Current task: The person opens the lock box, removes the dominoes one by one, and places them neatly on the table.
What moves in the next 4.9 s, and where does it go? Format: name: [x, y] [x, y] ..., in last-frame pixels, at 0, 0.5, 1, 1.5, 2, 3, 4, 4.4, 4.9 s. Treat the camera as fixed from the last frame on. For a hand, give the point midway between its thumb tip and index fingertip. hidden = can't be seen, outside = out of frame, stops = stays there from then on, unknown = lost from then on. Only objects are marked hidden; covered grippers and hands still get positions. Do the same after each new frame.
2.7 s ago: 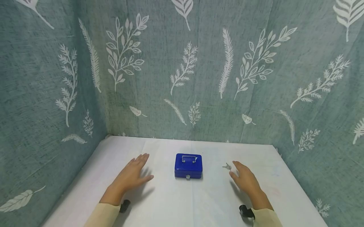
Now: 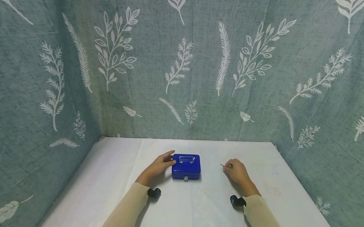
small silver keys on a ring: [226, 166] [224, 166] [216, 172] [211, 176] [206, 182] [195, 188] [191, 188] stops
left hand: [171, 156] [171, 159] [169, 162] [169, 163] [169, 166] stops
right hand: [220, 167] [218, 166] [210, 170] [205, 173] [200, 178] [191, 186] [187, 188] stops

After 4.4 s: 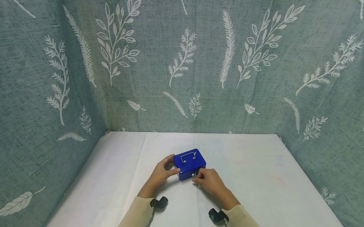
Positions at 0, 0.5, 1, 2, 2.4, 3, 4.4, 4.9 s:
right hand: [191, 179] [190, 179] [191, 178] [194, 178] [193, 178] [196, 176] [194, 160] [197, 163]

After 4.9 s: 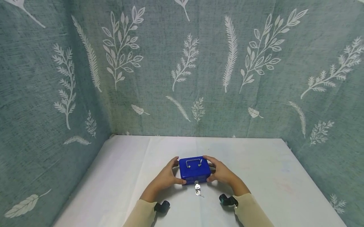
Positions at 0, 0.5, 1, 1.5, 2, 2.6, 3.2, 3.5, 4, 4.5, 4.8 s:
small silver keys on a ring: [198, 190] [198, 193] [197, 198] stops
right hand: [200, 167] [202, 170] [202, 171] [202, 167] [202, 163] [204, 158] [202, 162] stops

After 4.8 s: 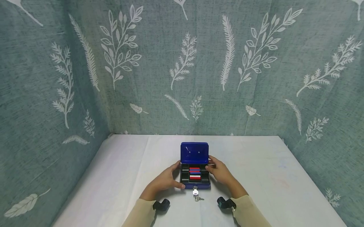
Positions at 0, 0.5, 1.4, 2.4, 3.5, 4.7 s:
right hand: [201, 161] [203, 159] [197, 161] [189, 168] [189, 167] [192, 162]

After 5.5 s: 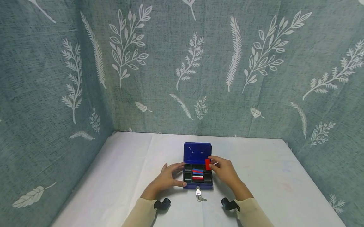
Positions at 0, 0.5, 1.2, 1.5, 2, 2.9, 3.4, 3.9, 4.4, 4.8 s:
red domino: [208, 165] [212, 165] [217, 168] [218, 170] stops
right hand: [204, 161] [208, 162] [213, 165] [213, 166] [214, 167] [214, 168] [211, 169] [212, 166] [200, 164] [193, 167]

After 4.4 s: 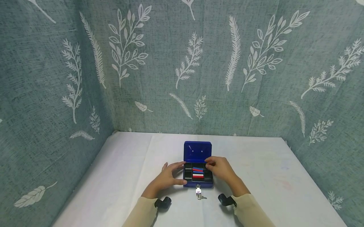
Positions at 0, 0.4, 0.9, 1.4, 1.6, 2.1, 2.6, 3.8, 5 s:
blue domino: [198, 168] [198, 168] [197, 169] [197, 167] [199, 164] [203, 163] [208, 163] [218, 166] [223, 168]
right hand: [200, 163] [193, 166] [193, 167] [194, 164] [195, 161] [199, 159] [204, 158] [214, 162] [219, 165]

